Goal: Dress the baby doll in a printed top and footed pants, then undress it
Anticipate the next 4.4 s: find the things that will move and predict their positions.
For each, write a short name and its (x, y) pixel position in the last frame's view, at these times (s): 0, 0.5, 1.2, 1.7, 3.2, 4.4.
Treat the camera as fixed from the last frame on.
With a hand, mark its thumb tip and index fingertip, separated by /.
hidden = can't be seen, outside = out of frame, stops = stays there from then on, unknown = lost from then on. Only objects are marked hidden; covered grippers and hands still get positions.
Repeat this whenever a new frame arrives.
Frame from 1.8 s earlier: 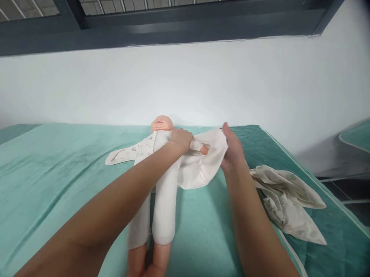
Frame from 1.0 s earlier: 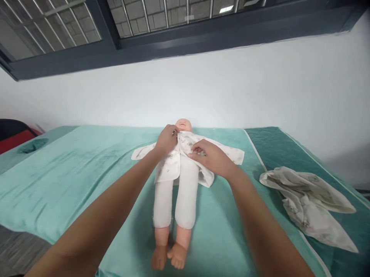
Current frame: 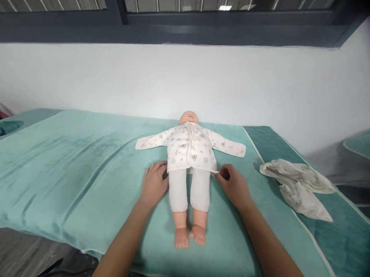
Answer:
left hand: (168, 174)/(171, 174) (161, 176)/(163, 179) (164, 173)/(165, 170) (161, 170)/(164, 172) (131, 147)/(134, 141) (172, 144)/(180, 148)
right hand: (215, 175)/(219, 174) (222, 178)/(229, 188) (216, 181)/(208, 164) (211, 177)/(202, 164) (204, 175)/(195, 164) (216, 143)/(217, 148)

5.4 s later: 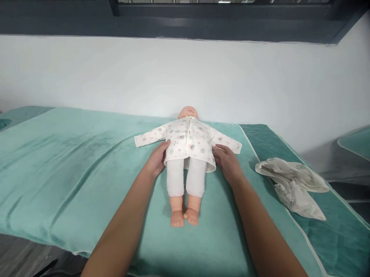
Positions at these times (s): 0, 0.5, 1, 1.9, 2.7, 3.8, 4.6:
printed baby top: (188, 141) (189, 141) (188, 141) (190, 135) (205, 148) (62, 212) (62, 212)
printed baby pants: (293, 183) (293, 183) (293, 183) (293, 183) (293, 183) (300, 180) (208, 249)
left hand: (172, 141)/(176, 140) (165, 140)/(170, 140) (158, 139)/(163, 137) (181, 161)/(183, 142) (154, 147)/(154, 147) (169, 169)/(172, 167) (189, 217)/(182, 177)
right hand: (214, 146)/(215, 145) (233, 144)/(237, 141) (234, 141)/(239, 135) (195, 162)/(197, 149) (234, 154)/(234, 154) (284, 199)/(288, 184) (225, 202)/(218, 192)

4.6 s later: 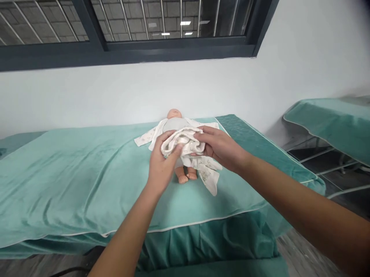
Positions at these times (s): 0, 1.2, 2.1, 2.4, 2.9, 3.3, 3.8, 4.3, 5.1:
printed baby pants: (190, 150) (162, 164) (179, 155) (179, 150) (180, 148) (178, 150) (180, 153) (174, 147) (177, 155)
left hand: (181, 145)/(176, 133) (152, 127)/(154, 113) (183, 127)/(180, 132) (173, 122)/(176, 122) (195, 121)/(188, 114) (191, 120)/(187, 130) (195, 131)/(193, 128) (176, 123)/(178, 122) (181, 136)/(184, 133)
right hand: (195, 135)/(193, 136) (187, 134)/(187, 137) (191, 114)/(191, 126) (188, 120)/(195, 133) (179, 91)/(189, 112) (176, 114)/(180, 125) (184, 105)/(184, 114) (183, 126)/(182, 131) (182, 145)/(179, 148)

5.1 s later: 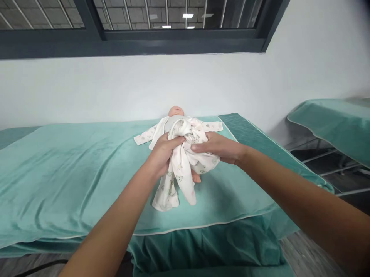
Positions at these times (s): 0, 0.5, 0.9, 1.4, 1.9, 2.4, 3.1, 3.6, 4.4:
baby doll: (175, 119) (175, 119) (175, 119) (175, 119) (175, 119) (175, 119) (175, 119) (185, 135) (184, 133)
printed baby pants: (184, 159) (187, 159) (183, 163) (187, 161) (186, 164) (186, 166) (189, 181) (191, 188) (187, 174)
left hand: (188, 137)/(190, 134) (188, 140)/(191, 134) (188, 138)/(193, 136) (189, 146)/(192, 139) (191, 144)/(192, 141) (193, 149)/(196, 149) (194, 162)/(193, 162) (196, 167)/(196, 168) (202, 161)/(203, 155)
right hand: (190, 147)/(185, 150) (193, 128)/(183, 131) (186, 144)/(180, 145) (197, 127)/(187, 128) (206, 143)/(189, 147) (199, 147)/(192, 143) (201, 173)/(196, 174) (199, 175)/(197, 176) (206, 157)/(204, 154)

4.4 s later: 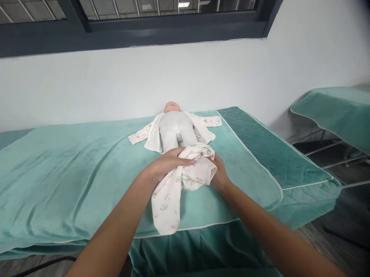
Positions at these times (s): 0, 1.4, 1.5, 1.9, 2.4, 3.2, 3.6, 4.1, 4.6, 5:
printed baby pants: (182, 175) (173, 150) (174, 150) (176, 153) (172, 157) (178, 154) (177, 152) (176, 154) (180, 152) (186, 162)
left hand: (197, 161)/(199, 154) (167, 134)/(171, 133) (168, 133)/(174, 134) (171, 139)/(174, 139) (170, 137)/(171, 141) (174, 148)/(176, 141) (172, 142)/(170, 137) (172, 140)/(168, 139) (174, 140)/(171, 141) (177, 153)/(181, 160)
right hand: (203, 155)/(200, 152) (175, 136)/(174, 139) (177, 133)/(176, 136) (176, 133)/(176, 136) (175, 155)/(176, 153) (174, 140)/(174, 141) (174, 139)/(169, 138) (174, 151)/(169, 150) (176, 143)/(172, 142) (181, 154)/(183, 153)

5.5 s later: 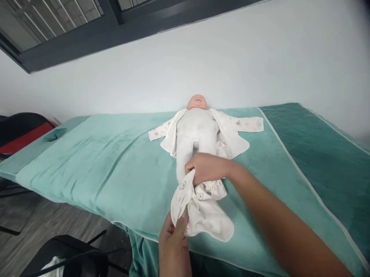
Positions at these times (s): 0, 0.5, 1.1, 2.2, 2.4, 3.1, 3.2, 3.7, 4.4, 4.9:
printed baby pants: (199, 204) (194, 201) (188, 189) (187, 171) (189, 172) (189, 170) (189, 171) (188, 173) (191, 171) (194, 170)
left hand: (187, 208)/(185, 201) (180, 200)/(181, 192) (172, 179)/(172, 175) (175, 151)/(170, 158) (175, 153)/(172, 158) (166, 169)/(166, 175) (168, 173)/(168, 183) (166, 168)/(167, 176) (165, 155)/(166, 158) (171, 152)/(172, 156)
right hand: (194, 185)/(194, 184) (189, 184)/(199, 178) (186, 181)/(182, 174) (192, 161)/(190, 163) (192, 158)/(187, 160) (186, 158)/(180, 156) (186, 158)/(180, 156) (189, 169)/(183, 164) (188, 159)/(189, 159) (201, 134)/(205, 138)

